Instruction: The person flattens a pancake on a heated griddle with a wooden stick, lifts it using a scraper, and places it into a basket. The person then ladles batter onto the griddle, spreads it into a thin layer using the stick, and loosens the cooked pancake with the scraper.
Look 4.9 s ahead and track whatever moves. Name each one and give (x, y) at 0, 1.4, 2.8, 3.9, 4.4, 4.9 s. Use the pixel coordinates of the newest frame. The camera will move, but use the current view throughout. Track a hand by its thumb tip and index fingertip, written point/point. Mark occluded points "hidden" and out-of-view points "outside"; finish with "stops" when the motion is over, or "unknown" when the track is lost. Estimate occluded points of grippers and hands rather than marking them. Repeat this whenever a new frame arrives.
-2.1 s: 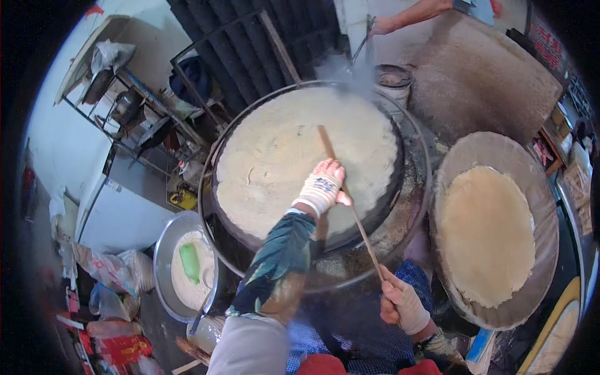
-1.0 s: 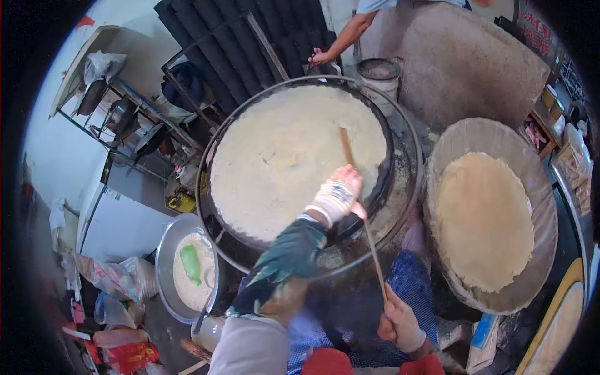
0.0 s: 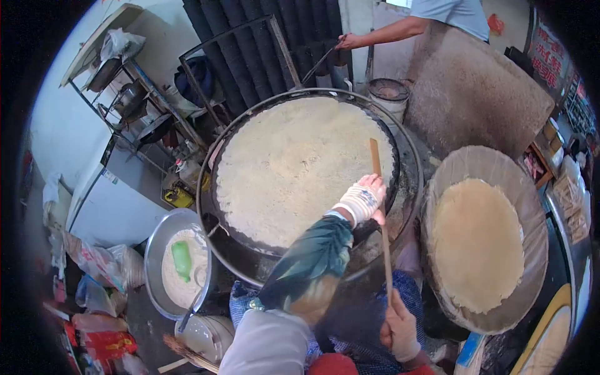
long flat wooden stick: (384, 230) (344, 207) (283, 260) (288, 285) (349, 270) (284, 280)
left hand: (378, 226)/(379, 187) (339, 194)/(326, 170) (280, 253)/(265, 220) (311, 322)/(289, 299) (344, 268)/(337, 223) (280, 279)/(256, 240)
right hand: (388, 311)/(394, 291) (382, 267)/(370, 259) (333, 325)/(325, 311) (358, 356)/(357, 333) (389, 340)/(376, 329) (341, 345)/(336, 324)

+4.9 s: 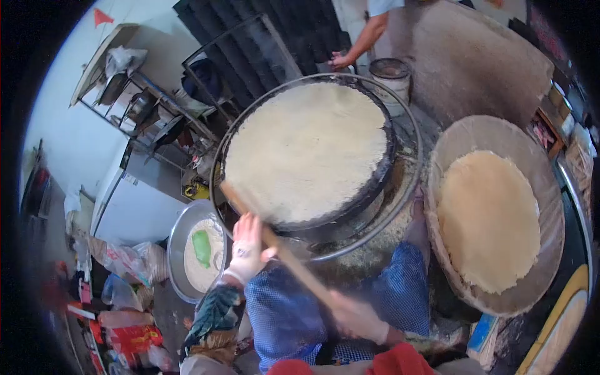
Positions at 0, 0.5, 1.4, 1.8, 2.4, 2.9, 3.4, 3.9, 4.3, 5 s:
long flat wooden stick: (281, 250) (335, 180) (363, 201) (299, 178) (264, 234) (307, 208) (277, 215) (233, 262) (326, 221) (269, 208)
left hand: (279, 251)/(257, 215) (336, 175)/(324, 151) (367, 202)/(364, 156) (306, 176)/(296, 150) (267, 241)/(243, 206) (313, 207)/(305, 175) (257, 251)/(244, 234) (314, 276)/(307, 260) (333, 239)/(318, 186) (268, 199)/(254, 178)
right hand: (337, 317)/(333, 295) (376, 238)/(369, 227) (378, 291)/(385, 273) (333, 235)/(326, 228) (319, 304)/(318, 281) (350, 282)/(340, 269) (327, 276)/(328, 255) (292, 296)/(287, 278) (380, 313)/(383, 298) (305, 259)/(303, 249)

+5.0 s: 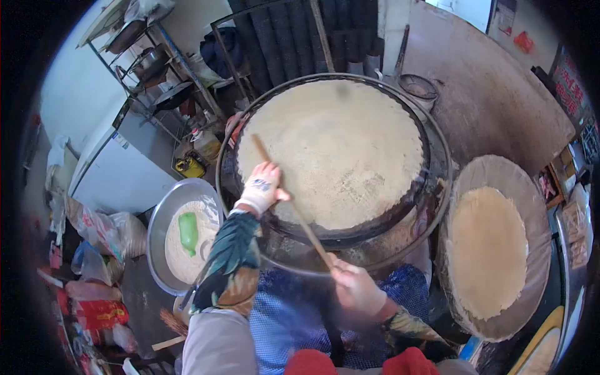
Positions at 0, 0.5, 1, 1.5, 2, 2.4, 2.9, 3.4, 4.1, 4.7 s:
long flat wooden stick: (295, 209) (381, 245) (359, 207) (269, 253) (428, 172) (246, 304) (221, 361) stops
blue scraper: (472, 350) (472, 350) (472, 350) (472, 350) (472, 350) (472, 350) (472, 350) (472, 350) (443, 367) (362, 320)
left hand: (290, 198)/(277, 169) (397, 262)/(390, 206) (359, 196)/(352, 162) (243, 241)/(230, 225) (299, 276)/(287, 267) (377, 310)/(370, 297) (350, 325)/(348, 317) (347, 319)/(339, 320) (352, 330)/(347, 329) (323, 349)/(323, 356)
right hand: (334, 275)/(328, 262) (404, 345)/(408, 324) (392, 281)/(385, 266) (331, 309)/(327, 287) (433, 240)/(434, 227) (310, 352)/(299, 334) outside (443, 360)/(463, 353) (438, 369)/(446, 363) (358, 340)/(358, 324)

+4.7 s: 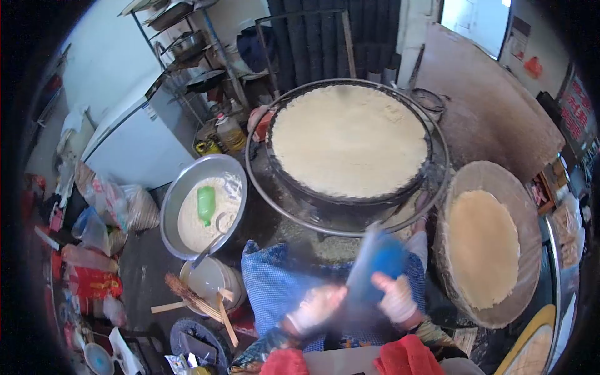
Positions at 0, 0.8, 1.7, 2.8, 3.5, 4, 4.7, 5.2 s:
large thin pancake: (349, 141) (349, 141) (349, 141) (349, 141) (349, 127) (343, 125) (347, 123) (363, 127)
blue scraper: (377, 264) (372, 209) (346, 198) (346, 194) (321, 172) (306, 162) (291, 160) (295, 155)
left hand: (342, 290)/(339, 302) (243, 194)/(248, 180) (340, 270)/(339, 260) (282, 253)/(271, 241) (240, 216)/(230, 201) (250, 174)/(257, 165) (300, 251)/(289, 232) (285, 253)/(271, 235)
right hand: (374, 278)/(374, 266) (379, 198)/(382, 201) (357, 186)/(360, 187) (356, 184)/(360, 185) (339, 177)/(333, 169) (319, 165)/(314, 159) (309, 166)/(310, 167) (313, 163)/(315, 164)

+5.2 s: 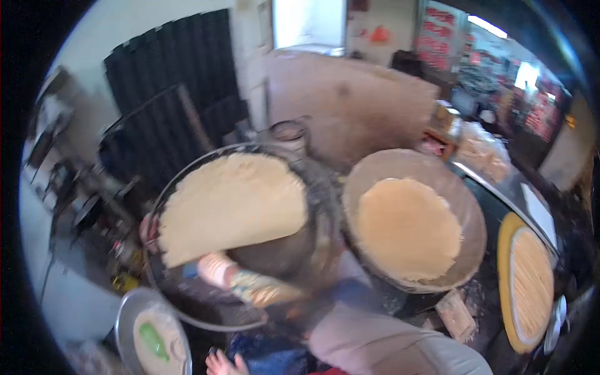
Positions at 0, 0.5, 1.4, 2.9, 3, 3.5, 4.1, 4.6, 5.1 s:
large thin pancake: (234, 206) (221, 207) (218, 201) (228, 209) (230, 211) (232, 220) (232, 220) (232, 222) (223, 222)
blue scraper: (191, 270) (196, 256) (185, 247) hidden hidden hidden (452, 307) hidden hidden
left hand: (242, 359)/(220, 351) (238, 357)/(218, 352) (238, 333)/(221, 334) (248, 363)/(224, 355) (247, 364)/(225, 357) (230, 354)/(212, 346) (211, 331)/(207, 321) (295, 311)/(287, 311) (304, 298)/(303, 300)
right hand: (210, 271)/(212, 270) (211, 253)/(209, 245) (199, 242)/(198, 236) (267, 202)/(268, 200) (295, 202)/(296, 199) (453, 313)/(455, 306) (419, 302)/(418, 300) (300, 201)/(304, 207) (265, 168)/(265, 172)

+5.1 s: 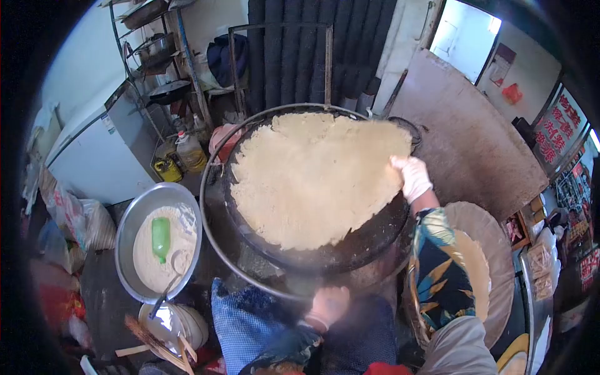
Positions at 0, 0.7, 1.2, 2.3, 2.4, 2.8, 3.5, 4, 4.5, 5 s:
large thin pancake: (314, 178) (321, 190) (341, 205) (456, 288) (455, 289) (455, 282) stops
blue scraper: hidden hidden hidden outside outside outside outside (418, 339) (377, 255) (332, 237)
round rotating griddle with ring rail: (314, 191) (322, 198) (322, 200) (319, 187) (317, 184) (319, 185) (326, 193) (314, 191) stops
left hand: (344, 296)/(341, 297) (292, 298)/(290, 291) (323, 268)/(307, 246) (255, 285)/(254, 281) (252, 284)/(250, 279) (265, 291)/(260, 284) (362, 356)/(365, 341) (276, 335)/(272, 323) (207, 276)/(207, 260) (246, 275)/(243, 275)
right hand: (394, 157)/(389, 160) (386, 224)/(392, 222) (411, 241)/(410, 236) (423, 310)/(422, 310) (422, 312)/(421, 312) (445, 328)/(449, 321) outside/(432, 374) outside (388, 252)/(387, 246) (339, 229)/(346, 224)

